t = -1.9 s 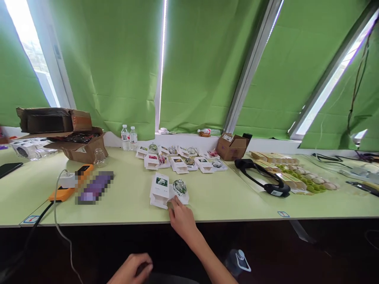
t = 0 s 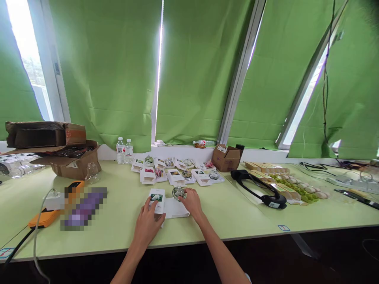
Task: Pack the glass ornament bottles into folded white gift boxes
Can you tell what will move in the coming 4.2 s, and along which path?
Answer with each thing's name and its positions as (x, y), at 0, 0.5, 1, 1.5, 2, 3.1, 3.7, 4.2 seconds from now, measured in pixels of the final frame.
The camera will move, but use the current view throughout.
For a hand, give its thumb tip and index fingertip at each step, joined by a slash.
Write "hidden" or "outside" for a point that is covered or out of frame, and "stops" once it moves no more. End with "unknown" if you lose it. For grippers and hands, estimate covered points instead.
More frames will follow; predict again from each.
white gift box with green picture: (156, 201) (153, 200) (149, 198) (149, 198) (149, 198) (154, 201) (156, 200) (153, 198)
white paper sheet: (175, 208) (175, 208) (174, 208) (188, 209) (209, 209) stops
left hand: (161, 214)/(158, 204) (158, 209)/(153, 200) (152, 204)/(146, 199) (151, 203)/(146, 199) (152, 204)/(146, 199) (156, 206)/(148, 198) (153, 192)/(155, 195) (149, 191)/(151, 194)
right hand: (181, 198)/(183, 193) (181, 195)/(186, 187) (192, 209)/(191, 197) (206, 210)/(204, 203) (224, 201)/(225, 199) (158, 199)/(158, 202) (161, 197)/(159, 203) (158, 191)/(158, 200)

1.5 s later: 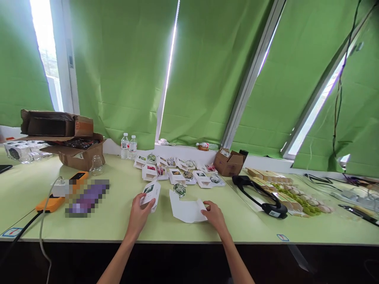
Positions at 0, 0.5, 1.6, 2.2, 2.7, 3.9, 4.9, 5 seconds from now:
white paper sheet: (188, 209) (209, 210) stops
left hand: (152, 199)/(147, 195) (153, 200)/(147, 195) (157, 203)/(149, 193) (155, 189)/(156, 191) (151, 188)/(153, 191) (153, 184)/(155, 188) (152, 188)/(152, 187) (152, 187)/(152, 185)
right hand: (205, 211)/(204, 204) (224, 204)/(225, 203) (159, 196)/(159, 199) (163, 194)/(160, 200) (160, 188)/(158, 197) (159, 189)/(159, 200) (160, 190)/(158, 194) (160, 191)/(158, 192)

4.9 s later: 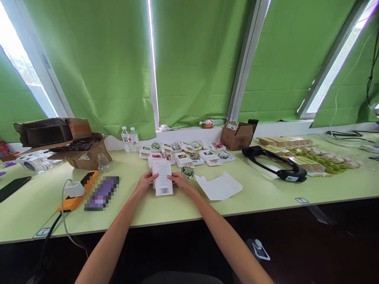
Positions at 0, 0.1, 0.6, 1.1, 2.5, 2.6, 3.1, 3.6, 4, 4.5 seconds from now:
white gift box with green picture: (162, 177) (162, 177) (164, 182) (162, 189) (161, 172) (161, 175) (161, 178) (160, 177) (159, 173) (162, 174)
left hand: (158, 175)/(159, 174) (158, 175)/(159, 173) (160, 178)/(156, 165) (162, 179)/(161, 170) (159, 174)/(161, 171) (156, 172)/(162, 172) (159, 175)/(164, 174) (157, 173)/(157, 170) (154, 173)/(153, 169) (157, 174)/(158, 171)
right hand: (167, 176)/(166, 179) (166, 177)/(165, 178) (171, 174)/(172, 162) (168, 179)/(169, 172) (168, 175)/(170, 173) (168, 176)/(169, 173) (167, 177)/(165, 181) (168, 174)/(166, 182) (167, 174)/(165, 181) (167, 175)/(166, 177)

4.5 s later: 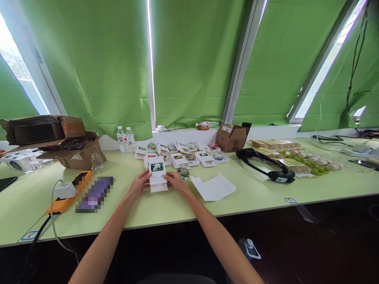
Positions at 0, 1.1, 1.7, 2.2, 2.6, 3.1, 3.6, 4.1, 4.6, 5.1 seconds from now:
left hand: (153, 175)/(153, 171) (153, 175)/(151, 167) (153, 179)/(156, 169) (152, 182)/(155, 169) (153, 181)/(155, 169) (155, 182)/(156, 170) (156, 181)/(156, 171) (157, 181)/(156, 170) (158, 177)/(158, 165) (158, 181)/(159, 171)
right hand: (163, 176)/(161, 177) (164, 177)/(166, 165) (166, 177)/(165, 167) (168, 180)/(163, 168) stops

